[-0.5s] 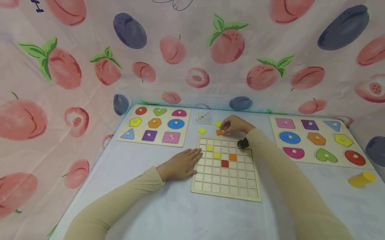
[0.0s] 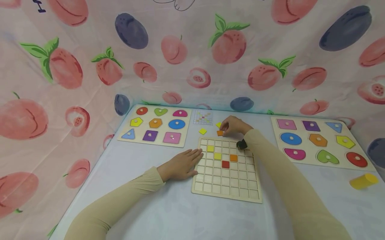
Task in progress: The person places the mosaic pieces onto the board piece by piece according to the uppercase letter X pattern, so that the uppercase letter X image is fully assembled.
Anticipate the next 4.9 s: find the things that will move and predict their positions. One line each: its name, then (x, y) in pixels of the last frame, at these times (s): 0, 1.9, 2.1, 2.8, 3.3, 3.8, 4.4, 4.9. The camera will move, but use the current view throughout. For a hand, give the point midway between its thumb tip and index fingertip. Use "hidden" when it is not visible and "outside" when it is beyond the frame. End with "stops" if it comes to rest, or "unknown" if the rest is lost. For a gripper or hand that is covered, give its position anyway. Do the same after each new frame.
orange square mosaic tile: (220, 133) (228, 131) (229, 131) (232, 130) (233, 135) (238, 141) (241, 148) (241, 151)
right hand: (223, 133) (230, 132) (230, 132) (233, 131) (234, 137) (238, 143) (241, 149) (242, 151)

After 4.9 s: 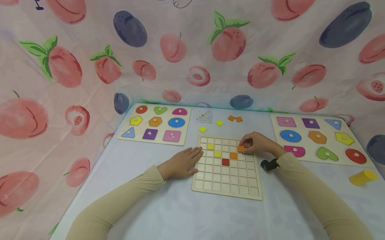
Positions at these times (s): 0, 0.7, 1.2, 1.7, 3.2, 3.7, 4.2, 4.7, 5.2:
orange square mosaic tile: (239, 119) (239, 119) (239, 119) (239, 119) (239, 120) (238, 124) (237, 125) (242, 126) (243, 127)
right hand: (242, 149) (242, 150) (242, 150) (242, 143) (239, 119) (239, 124) (238, 126) (243, 127) (245, 127)

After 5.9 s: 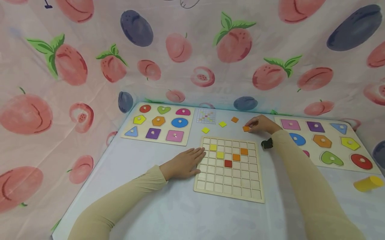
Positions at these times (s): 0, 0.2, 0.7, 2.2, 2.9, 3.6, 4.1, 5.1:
orange square mosaic tile: (247, 129) (247, 128) (247, 127) (246, 133) (235, 148) (223, 164) (220, 168) (219, 171)
right hand: (248, 129) (248, 129) (248, 128) (247, 133) (236, 148) (224, 164) (222, 169) (222, 167)

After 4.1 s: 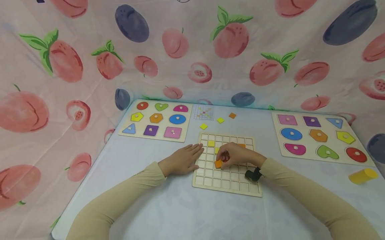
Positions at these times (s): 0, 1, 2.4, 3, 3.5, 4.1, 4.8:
orange square mosaic tile: (232, 115) (232, 115) (232, 115) (232, 115) (232, 116) (231, 120) (233, 126)
right hand: (220, 164) (220, 163) (239, 119) (239, 114) (234, 116) (232, 121) (234, 126)

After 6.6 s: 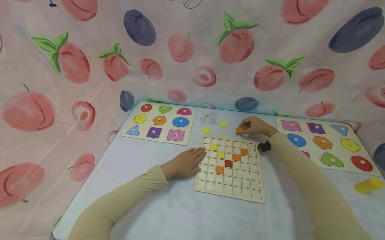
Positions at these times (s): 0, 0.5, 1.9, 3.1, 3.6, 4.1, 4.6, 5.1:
orange square mosaic tile: (239, 131) (238, 133) (216, 168) (212, 176) stops
right hand: (241, 131) (239, 134) (217, 169) (215, 176) (213, 175) (214, 173) (218, 161) (226, 136)

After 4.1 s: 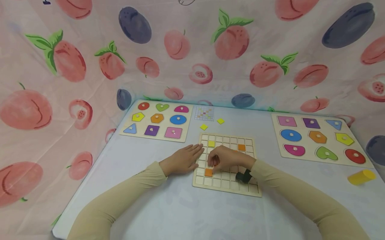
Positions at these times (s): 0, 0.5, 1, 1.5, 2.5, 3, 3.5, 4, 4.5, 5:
yellow square mosaic tile: (204, 127) (204, 127) (204, 127) (204, 127) (204, 127) (204, 127) (206, 127) (206, 128) (208, 127) (215, 133)
right hand: (211, 169) (215, 157) (223, 133) (215, 122) (206, 126) (207, 127) (207, 128) (207, 128) (210, 128) (217, 134)

